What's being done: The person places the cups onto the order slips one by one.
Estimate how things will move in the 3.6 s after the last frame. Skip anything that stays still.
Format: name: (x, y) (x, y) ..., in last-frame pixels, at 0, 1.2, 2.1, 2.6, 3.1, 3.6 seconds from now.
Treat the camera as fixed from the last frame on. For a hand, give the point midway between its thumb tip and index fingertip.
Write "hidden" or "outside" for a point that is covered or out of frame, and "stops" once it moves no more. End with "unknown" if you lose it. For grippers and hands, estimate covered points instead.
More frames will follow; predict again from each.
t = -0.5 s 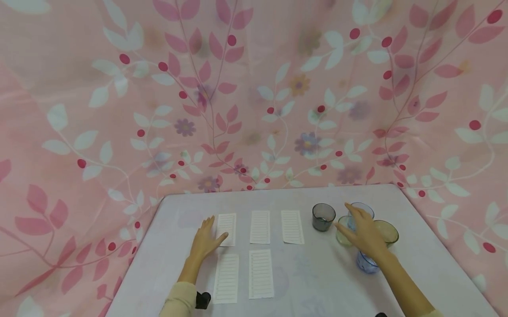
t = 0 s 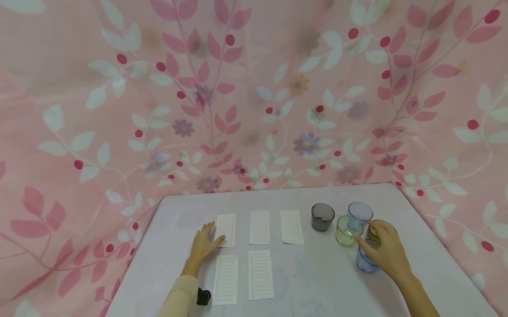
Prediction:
blue glass cup: (366, 262) (370, 257) (370, 257) (363, 250) (351, 243) (342, 234)
right hand: (361, 233) (372, 255) (370, 255) (363, 249) (352, 242) (343, 234)

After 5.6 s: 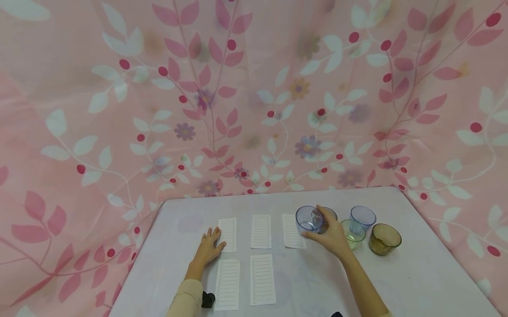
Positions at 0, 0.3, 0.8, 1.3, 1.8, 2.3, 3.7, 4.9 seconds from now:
blue glass cup: (310, 221) (303, 219) (294, 216) (287, 215) (282, 212) (276, 210) (257, 211) (240, 216)
right hand: (309, 221) (302, 219) (293, 216) (287, 214) (281, 213) (276, 211) (255, 212) (238, 216)

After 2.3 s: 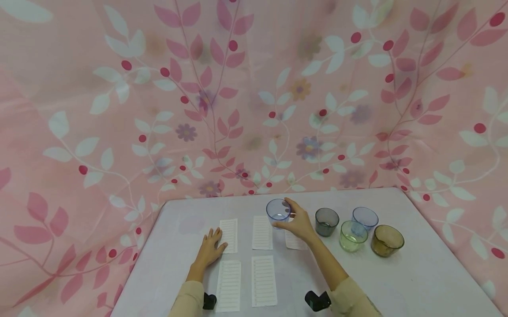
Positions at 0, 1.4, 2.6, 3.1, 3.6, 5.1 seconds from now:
blue glass cup: (278, 211) (258, 212) (241, 217) (235, 219) (232, 224) (227, 223)
right hand: (277, 212) (256, 213) (239, 217) (234, 220) (231, 224) (228, 224)

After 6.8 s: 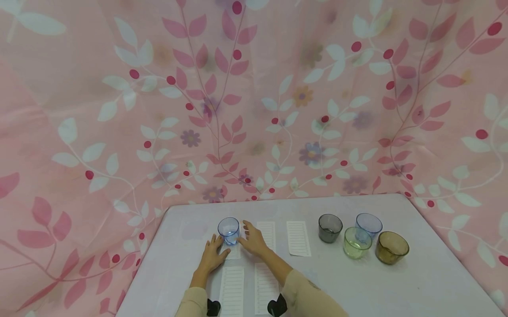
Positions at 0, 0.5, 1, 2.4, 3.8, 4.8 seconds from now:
left hand: (224, 246) (224, 246) (225, 243) (221, 244) (252, 244) (255, 243)
right hand: (238, 232) (255, 228) (286, 227) (391, 236) (398, 247) (399, 248)

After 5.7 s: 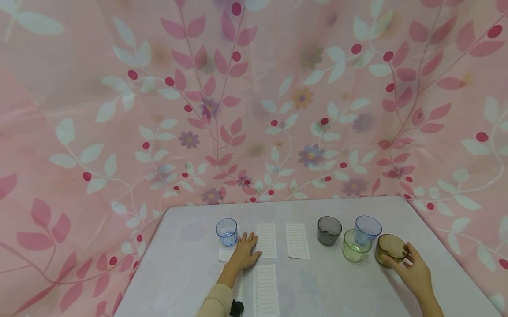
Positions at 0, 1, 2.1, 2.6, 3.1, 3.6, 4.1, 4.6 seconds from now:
amber glass cup: (391, 250) (390, 250) (391, 253) (384, 253) (379, 256) (370, 257) (360, 254) (350, 248)
right hand: (398, 251) (397, 251) (399, 253) (392, 253) (386, 256) (377, 256) (367, 252) (354, 246)

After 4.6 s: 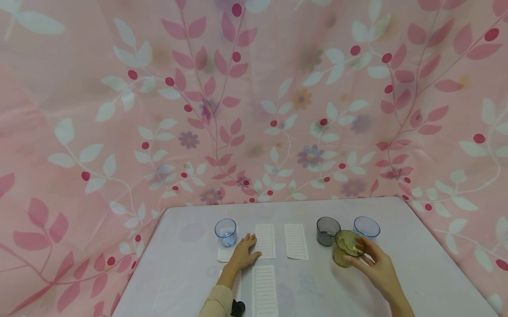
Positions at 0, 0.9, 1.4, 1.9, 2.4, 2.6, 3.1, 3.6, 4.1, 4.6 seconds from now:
amber glass cup: (348, 248) (329, 238) (322, 232) (316, 228) (310, 225) (308, 224) (303, 223) (297, 224) (293, 222) (286, 223)
right hand: (353, 247) (333, 237) (327, 231) (320, 227) (314, 224) (312, 223) (306, 221) (300, 222) (296, 220) (288, 222)

